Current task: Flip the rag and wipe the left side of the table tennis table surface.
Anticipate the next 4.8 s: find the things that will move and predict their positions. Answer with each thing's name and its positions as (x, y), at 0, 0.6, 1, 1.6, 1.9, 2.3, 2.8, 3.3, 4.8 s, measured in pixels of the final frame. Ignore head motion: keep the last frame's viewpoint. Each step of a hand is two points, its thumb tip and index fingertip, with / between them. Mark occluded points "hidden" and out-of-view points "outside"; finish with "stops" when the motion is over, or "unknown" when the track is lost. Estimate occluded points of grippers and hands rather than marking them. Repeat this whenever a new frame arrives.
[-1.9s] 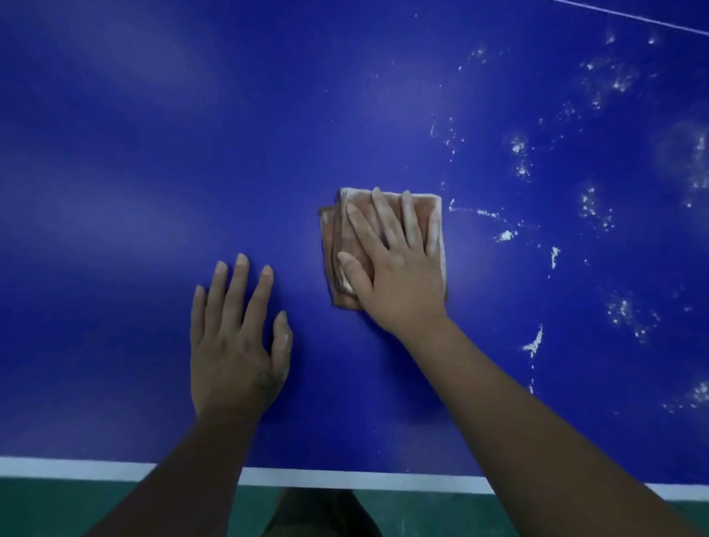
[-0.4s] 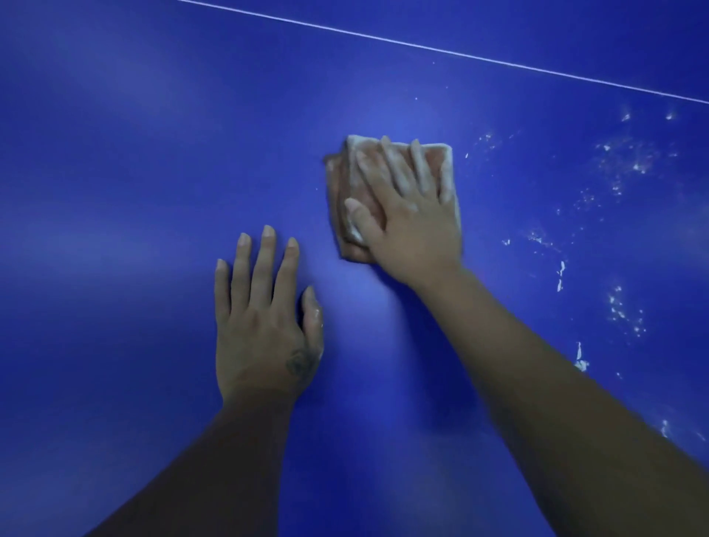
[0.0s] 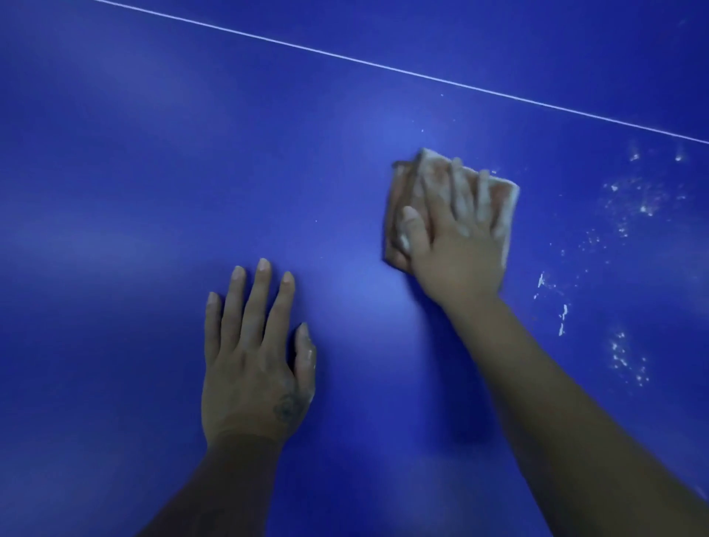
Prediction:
folded brown rag: (449, 217) (542, 165) (444, 160) (489, 182) (569, 196) (474, 235) (605, 271) (595, 323) (617, 446)
left hand: (295, 324)/(276, 275) (296, 323)/(277, 275) (296, 324)/(278, 275) (297, 323)/(280, 271) (300, 322)/(284, 272) (401, 402)/(373, 355) (401, 404)/(373, 358) (400, 403)/(374, 356) outside/(305, 508)
right hand: (414, 211)/(435, 167) (512, 152)/(543, 122) (409, 155)/(425, 112) (459, 173)/(479, 134) (542, 189)/(556, 151) (443, 236)/(454, 188) (579, 252)/(609, 221) (560, 318)/(576, 272) (583, 433)/(608, 384)

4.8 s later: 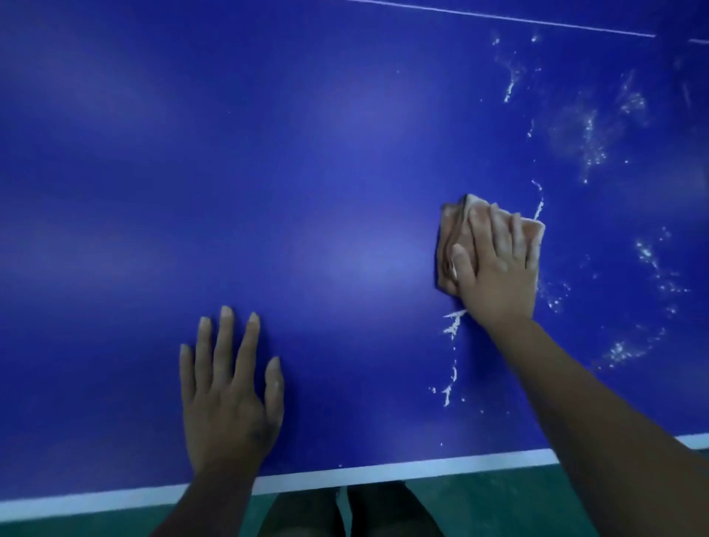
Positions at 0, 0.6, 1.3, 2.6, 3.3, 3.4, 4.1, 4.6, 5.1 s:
folded brown rag: (489, 252) (420, 299) (413, 336) (449, 437) (446, 425) (442, 408) (572, 409) (523, 402) (510, 367)
left hand: (269, 363)/(244, 318) (264, 362)/(241, 319) (265, 360)/(241, 319) (267, 360)/(245, 320) (269, 360)/(243, 319) (268, 360)/(242, 319) (405, 364)/(372, 322) (423, 343)/(393, 308) (423, 343)/(395, 307)
right hand: (462, 248)/(479, 209) (391, 300)/(399, 257) (383, 337)/(397, 291) (417, 433)/(435, 389) (418, 420)/(436, 372) (414, 395)/(439, 352) (544, 400)/(565, 360) (491, 405)/(498, 358) (480, 370)/(483, 326)

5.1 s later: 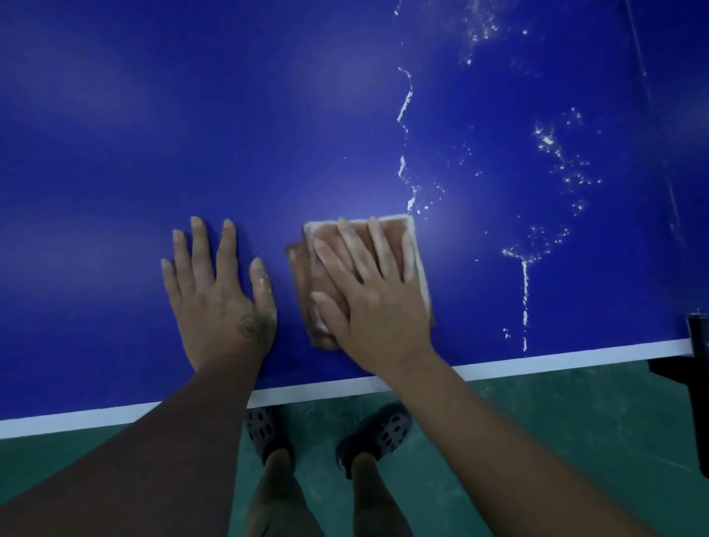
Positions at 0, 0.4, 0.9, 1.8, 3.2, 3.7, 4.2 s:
folded brown rag: (361, 281) (477, 210) (416, 173) (433, 114) hidden hidden outside
left hand: (249, 259)/(214, 222) (250, 259)/(214, 223) (249, 260)/(215, 223) (236, 132)/(196, 101) unknown
right hand: (323, 286)/(327, 237) (443, 206)/(466, 160) (382, 173)/(392, 126) (402, 111)/(422, 66) unknown

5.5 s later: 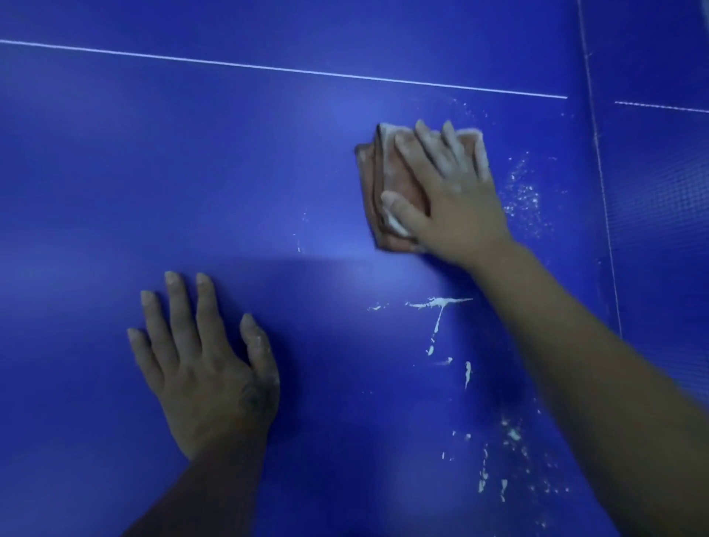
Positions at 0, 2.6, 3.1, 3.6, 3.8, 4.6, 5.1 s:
folded brown rag: (423, 188) (507, 277) (444, 186) (515, 139) (534, 161) (524, 287) (465, 308)
right hand: (393, 195)/(407, 138) (481, 276)/(510, 225) (422, 189)/(434, 139) (491, 129)/(507, 90) (511, 151)/(530, 113) (505, 271)/(544, 244) (439, 298)/(472, 254)

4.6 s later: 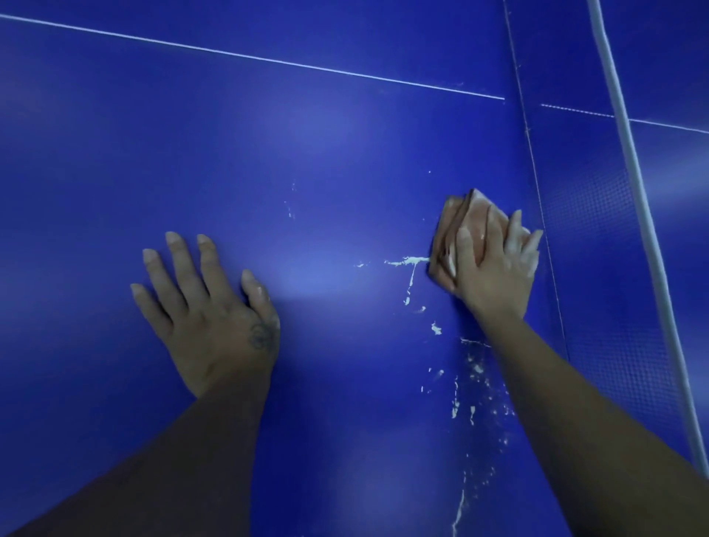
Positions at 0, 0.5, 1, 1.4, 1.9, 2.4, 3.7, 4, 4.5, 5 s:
folded brown rag: (480, 248) (434, 265) (396, 231) (403, 156) (343, 308) (378, 224) (501, 311) (482, 287) (368, 179) (358, 281)
left hand: (237, 272)/(186, 239) (241, 294)/(199, 256) (248, 387)/(203, 350) (248, 388)/(203, 349) (245, 387)/(201, 350) (243, 389)/(199, 351) (288, 406)/(237, 369) (289, 406)/(241, 366) (287, 404)/(240, 366) (283, 405)/(239, 367)
right hand: (464, 233)/(494, 213) (412, 256)/(437, 221) (372, 230)/(380, 186) (380, 140)/(404, 112) (324, 326)/(306, 275) (356, 223)/(355, 179) (481, 302)/(494, 261) (460, 279)/(472, 240) (355, 196)/(339, 153) (343, 303)/(323, 258)

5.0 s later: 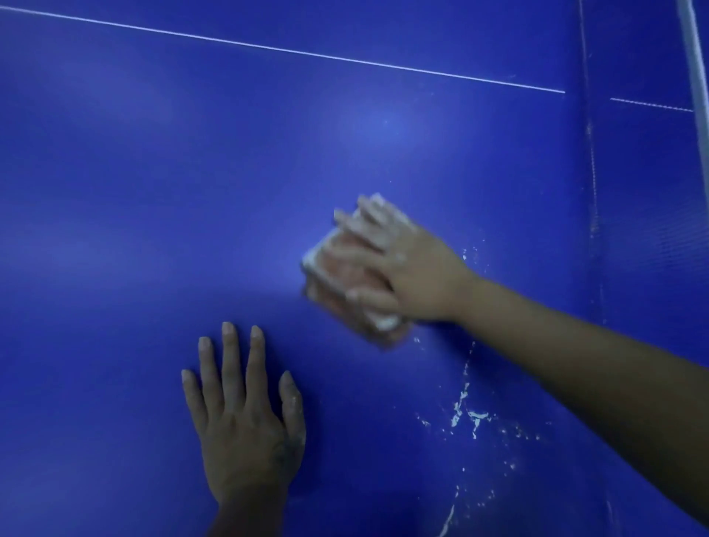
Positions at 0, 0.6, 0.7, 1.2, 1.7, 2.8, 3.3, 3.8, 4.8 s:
folded brown rag: (368, 269) (459, 342) (463, 291) (423, 339) (521, 413) (376, 446) (484, 289) (508, 383) outside
left hand: (279, 376)/(245, 333) (277, 373)/(244, 332) (278, 373)/(244, 331) (291, 444)/(265, 395) (294, 536)/(264, 473) outside/(266, 476) outside/(267, 477) outside/(268, 476) outside/(265, 482)
right hand: (350, 289)/(337, 243) (432, 330)/(459, 285) (440, 273)/(473, 237) (385, 339)/(405, 281) (494, 408)/(528, 361) (351, 452)/(365, 388) (460, 290)/(473, 242) (485, 385)/(499, 328) outside

